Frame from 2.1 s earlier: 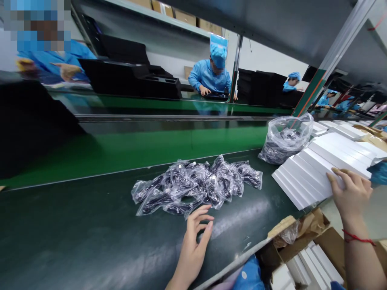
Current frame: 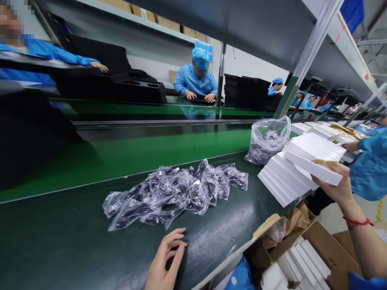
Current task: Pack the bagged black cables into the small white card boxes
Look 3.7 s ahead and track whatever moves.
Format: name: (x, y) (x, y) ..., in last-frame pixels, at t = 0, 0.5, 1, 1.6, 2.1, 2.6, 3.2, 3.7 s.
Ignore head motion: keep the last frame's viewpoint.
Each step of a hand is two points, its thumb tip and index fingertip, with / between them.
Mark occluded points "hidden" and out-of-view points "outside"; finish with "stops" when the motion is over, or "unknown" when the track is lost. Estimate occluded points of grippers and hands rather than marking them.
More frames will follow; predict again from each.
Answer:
stack of white card boxes: (296, 169) (296, 169) (296, 169) (305, 166) (301, 165) (306, 162) (314, 153) (318, 149)
left hand: (183, 244)/(182, 236) (185, 244)/(183, 237) (295, 204)/(298, 188) (292, 167)/(295, 158) (263, 190)/(261, 178) (251, 200)/(250, 188) (249, 202)/(248, 191) (246, 205)/(249, 193)
right hand: (310, 172)/(315, 165) (317, 179)/(313, 172) (320, 181)/(312, 171) (318, 191)/(317, 180) (265, 188)/(262, 178) (275, 181)/(272, 173) (287, 170)/(284, 164) (293, 165)/(290, 159)

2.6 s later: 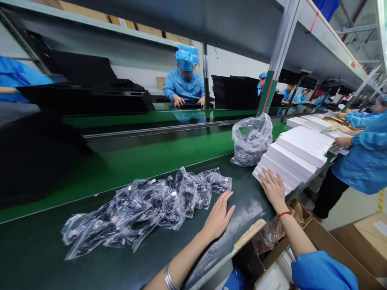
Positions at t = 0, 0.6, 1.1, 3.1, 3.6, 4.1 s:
stack of white card boxes: (293, 159) (302, 149) (306, 144) (281, 152) stops
small white card box: hidden hidden hidden hidden (107, 264) (155, 247)
bagged black cable: hidden hidden hidden (230, 224) (225, 188) hidden
left hand: (233, 206)/(233, 193) (232, 209)/(232, 196) (230, 212)/(233, 198) outside (108, 263)/(108, 252) (166, 251)/(156, 240)
right hand: (263, 182)/(259, 174) (276, 169)/(273, 163) (284, 163)/(280, 156) (224, 221)/(229, 205) (222, 188)/(227, 179) unknown

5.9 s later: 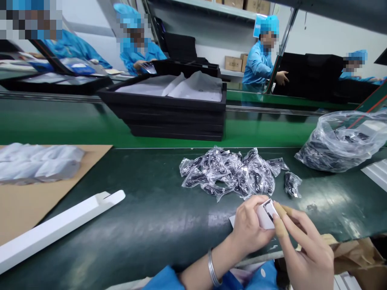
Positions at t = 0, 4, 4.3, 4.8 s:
small white card box: (57, 228) (246, 226) (245, 219) (265, 217)
bagged black cable: (292, 184) (272, 214) (263, 214) (261, 216)
left hand: (278, 221)/(264, 201) (281, 261)/(260, 211) (278, 246)/(254, 199) (268, 228)/(252, 197)
right hand: (279, 225)/(276, 220) (295, 242)/(278, 231) (277, 227)/(259, 224) (276, 228)/(268, 213)

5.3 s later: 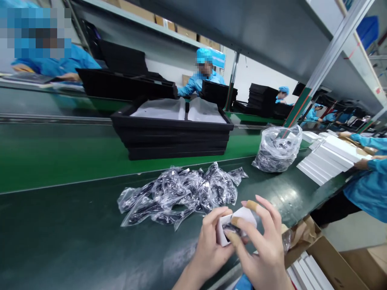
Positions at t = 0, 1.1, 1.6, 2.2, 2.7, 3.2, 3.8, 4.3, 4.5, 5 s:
small white card box: (233, 226) (209, 222) (209, 227) (228, 239) (288, 194) (285, 195) stops
small white card box: hidden hidden outside outside outside outside (187, 243) (183, 246) (181, 238) (188, 228)
bagged black cable: hidden hidden hidden hidden hidden (274, 208) (229, 193) (228, 225) (209, 223) (202, 224)
left hand: (239, 235)/(222, 208) (236, 230)/(220, 213) (232, 228)/(221, 212) (232, 249)/(230, 215) (49, 273)/(42, 254) unknown
right hand: (235, 226)/(232, 220) (235, 235)/(228, 223) (235, 234)/(229, 228) (240, 227)/(240, 207) (298, 210)/(295, 204) (278, 202)/(279, 195) (234, 194)/(232, 188) (251, 246)/(241, 240) (234, 230)/(214, 236) (219, 221)/(212, 225)

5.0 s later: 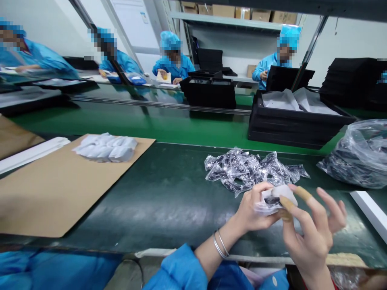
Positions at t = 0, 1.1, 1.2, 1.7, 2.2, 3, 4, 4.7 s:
small white card box: (273, 199) (279, 213) (279, 212) (290, 227) (280, 208) (286, 221) (278, 213) (269, 210)
left hand: (282, 211)/(270, 186) (297, 223)/(273, 193) (295, 218)/(271, 190) (305, 237)/(296, 214) (288, 218)/(284, 209) (303, 241)/(283, 212) (291, 227)/(277, 207) (288, 228)/(267, 206)
right hand: (285, 208)/(279, 208) (278, 225)/(284, 223) (280, 220)/(282, 215) (301, 226)/(288, 224) (296, 225)/(293, 224) (331, 228)/(316, 205) (287, 227)/(287, 226) (296, 239)/(298, 221)

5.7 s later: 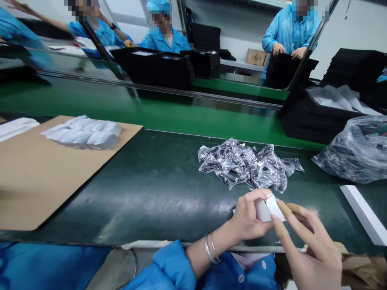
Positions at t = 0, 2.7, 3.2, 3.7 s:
small white card box: (268, 209) (360, 218) stops

